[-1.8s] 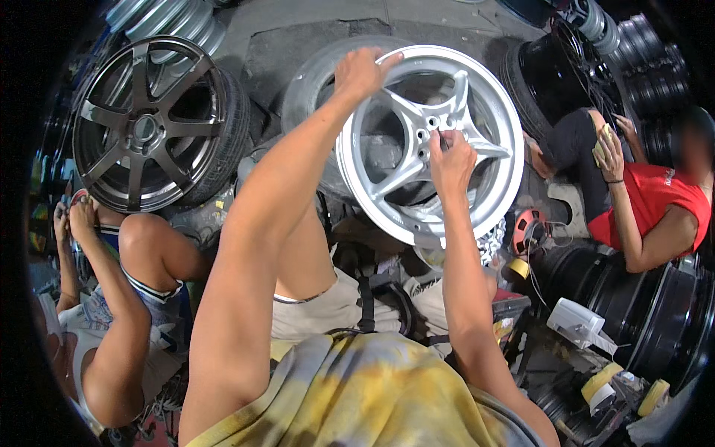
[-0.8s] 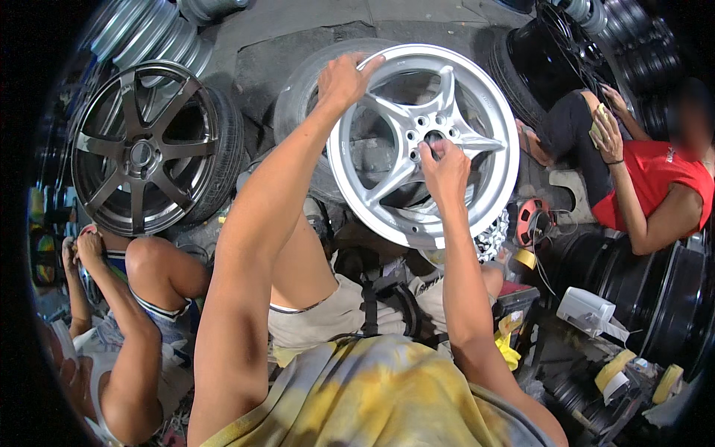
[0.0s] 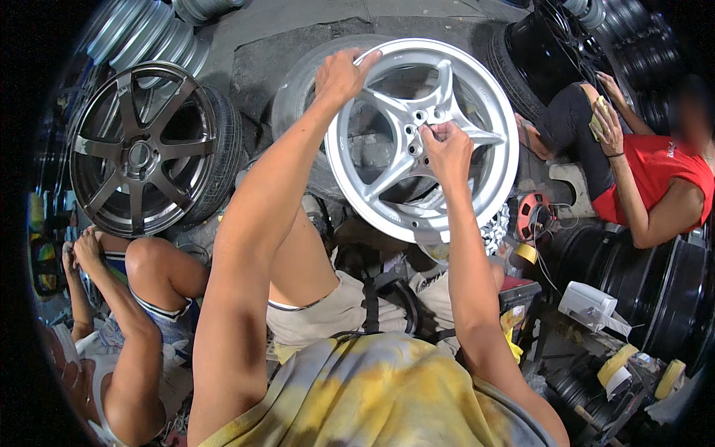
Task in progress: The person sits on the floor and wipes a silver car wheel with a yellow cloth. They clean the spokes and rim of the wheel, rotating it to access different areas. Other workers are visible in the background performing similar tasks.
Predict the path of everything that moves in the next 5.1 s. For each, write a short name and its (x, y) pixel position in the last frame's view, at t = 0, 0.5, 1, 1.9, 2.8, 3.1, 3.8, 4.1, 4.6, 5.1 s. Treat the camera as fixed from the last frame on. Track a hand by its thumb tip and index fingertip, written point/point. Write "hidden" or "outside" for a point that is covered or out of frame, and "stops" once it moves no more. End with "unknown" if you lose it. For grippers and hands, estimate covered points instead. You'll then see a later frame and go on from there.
small dark sandpaper piece: (433, 131) (424, 144) (435, 146) (435, 148) (431, 148) (431, 144) (477, 204) (453, 177) (446, 175) (443, 174)
left hand: (381, 56)/(358, 54) (381, 57)/(360, 56) (379, 56)/(357, 55) (380, 57)/(357, 56) (380, 58)/(355, 64) (381, 57)/(355, 65) (421, 168)/(422, 150) (418, 243)/(415, 240) (410, 254)/(410, 252) (409, 250)/(409, 246)
right hand: (423, 132)/(434, 136) (414, 142)/(425, 146) (427, 149)/(436, 147) (426, 151)/(433, 152) (418, 142)/(428, 148) (422, 140)/(431, 145) (474, 200)/(479, 197) (453, 193)/(452, 178) (446, 189)/(444, 181) (447, 184)/(448, 185)

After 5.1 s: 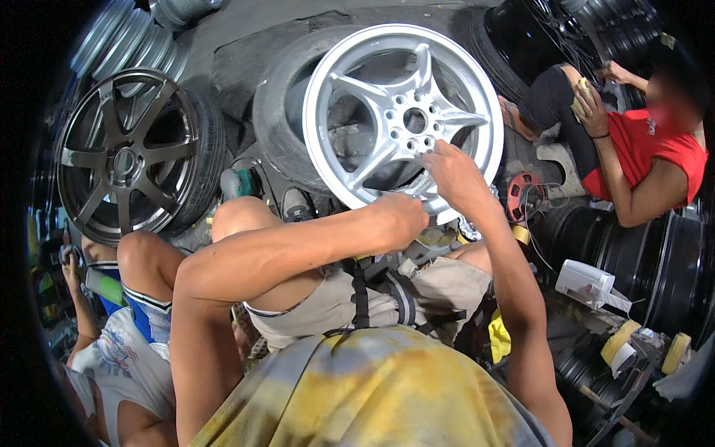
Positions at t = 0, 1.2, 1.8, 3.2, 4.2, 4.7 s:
silver five-spoke car wheel: (406, 123) (407, 125) (405, 124) (402, 124) (407, 138) (410, 139)
yellow cloth: hidden hidden (406, 147) (410, 208) hidden hidden
small dark sandpaper piece: (427, 155) hidden hidden (477, 158) (451, 176) (441, 158)
left hand: (397, 234)/(397, 230) (397, 249)/(397, 245) (404, 168)/(409, 143) (411, 201)/(411, 193) (355, 66)/(329, 80) (365, 57)/(338, 73)
right hand: (431, 165)/(433, 166) (402, 160)/(399, 151) (454, 163)/(441, 146) (479, 165)/(478, 157) (451, 174)/(450, 178) (453, 175)/(448, 161)

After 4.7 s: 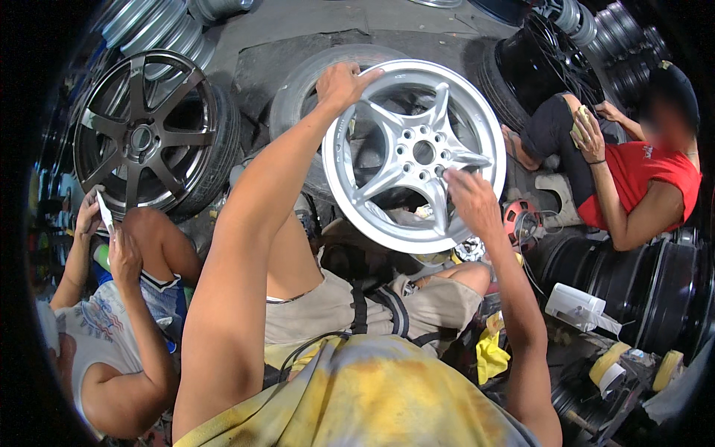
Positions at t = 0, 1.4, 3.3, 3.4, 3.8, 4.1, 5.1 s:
yellow cloth: hidden hidden (325, 125) (326, 129) (328, 145) (326, 142) (432, 126)
small dark sandpaper piece: (444, 174) (442, 181) (420, 184) (415, 182) (428, 169) (428, 179) (455, 204)
left hand: (383, 74)/(356, 87) (387, 75)/(360, 83) (376, 94)/(343, 98) (378, 96)/(344, 100) (341, 138)/(338, 132) (332, 126)/(331, 124) (433, 158)/(448, 130)
right hand: (453, 192)/(450, 178) (450, 196)/(445, 183) (427, 202)/(424, 184) (419, 199)/(417, 181) (431, 181)/(429, 167) (435, 184)/(427, 177) (453, 211)/(455, 199)

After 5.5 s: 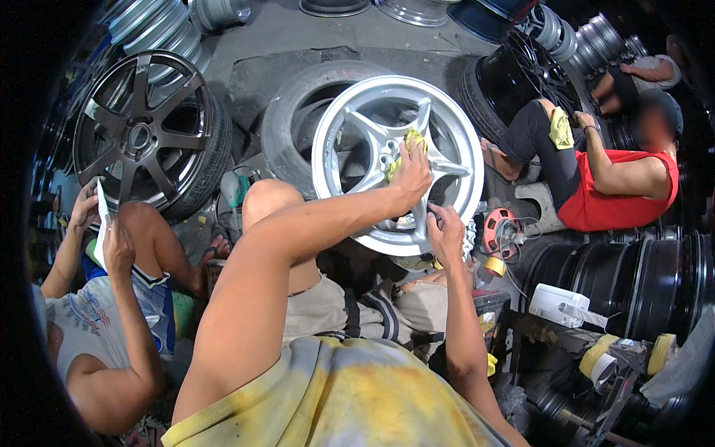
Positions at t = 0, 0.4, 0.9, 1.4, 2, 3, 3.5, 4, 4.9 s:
yellow cloth: (407, 150) (405, 213) hidden hidden (307, 130) (315, 132) (317, 133) (316, 134) (344, 117)
small dark sandpaper piece: (433, 212) (445, 205) (440, 200) (421, 174) (402, 160) (395, 167) (397, 162) (429, 159) hidden
left hand: (419, 177)/(422, 155) (413, 212)/(413, 205) (380, 219)/(381, 212) (383, 180)/(382, 169) (321, 103)/(318, 100) (328, 108)/(326, 106) (329, 109)/(328, 108) (327, 112)/(325, 111) (366, 99)/(355, 93)
right hand: (432, 216)/(431, 206) (447, 207)/(444, 201) (442, 204)/(441, 199) (418, 181)/(418, 171) (402, 172)/(396, 159) (405, 184)/(394, 169) (401, 175)/(396, 159) (430, 174)/(425, 158) (452, 243)/(451, 244)

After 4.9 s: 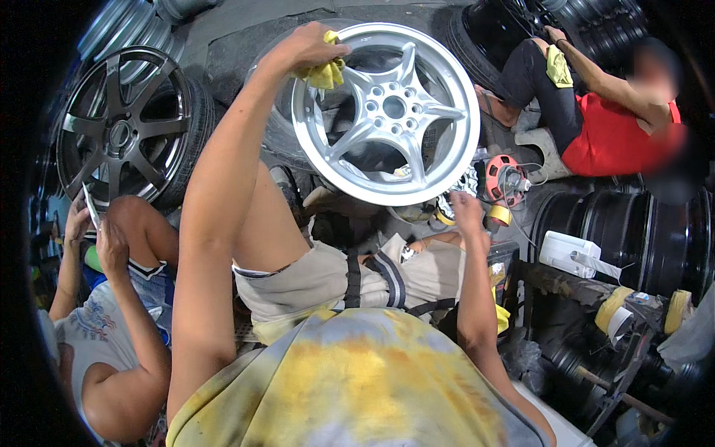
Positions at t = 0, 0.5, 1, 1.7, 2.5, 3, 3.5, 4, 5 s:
yellow cloth: (323, 72) (319, 78) (322, 81) (325, 80) (327, 86) (321, 91) (426, 125) (454, 176) (410, 171)
small dark sandpaper piece: hidden hidden hidden (426, 204) (442, 203) (450, 200) (453, 191) (454, 182) (459, 154)
left hand: (344, 50)/(332, 46) (343, 57)/(329, 50) (343, 60)/(328, 51) (355, 62)/(337, 52) (356, 65)/(340, 56) (350, 70)/(335, 61) (446, 104)/(435, 107) (465, 177)/(450, 170) (449, 160)/(442, 158)
right hand: (453, 192)/(452, 194) (406, 211)/(410, 190) (421, 203)/(423, 192) (423, 199)/(424, 198) (453, 205)/(448, 199) (456, 201)/(461, 196) (461, 197)/(466, 187) (461, 189)/(458, 171) (462, 161)/(466, 156)

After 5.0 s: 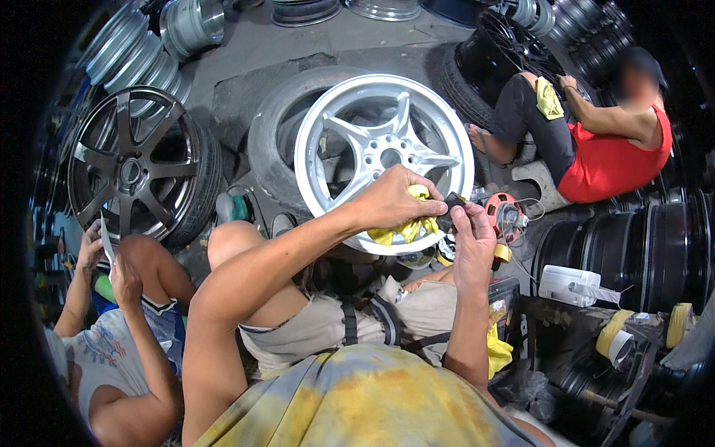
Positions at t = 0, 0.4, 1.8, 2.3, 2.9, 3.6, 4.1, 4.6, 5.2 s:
yellow cloth: (407, 223) (411, 217) (299, 139) stops
small dark sandpaper piece: (452, 205) (449, 217) (390, 160) (391, 164) (392, 165) (393, 169) (391, 162) stops
left hand: (442, 212)/(436, 209) (446, 204)/(439, 203) (330, 119)/(317, 115) stops
right hand: (456, 211)/(459, 205) (462, 209)/(458, 207) (383, 162)/(386, 160) stops

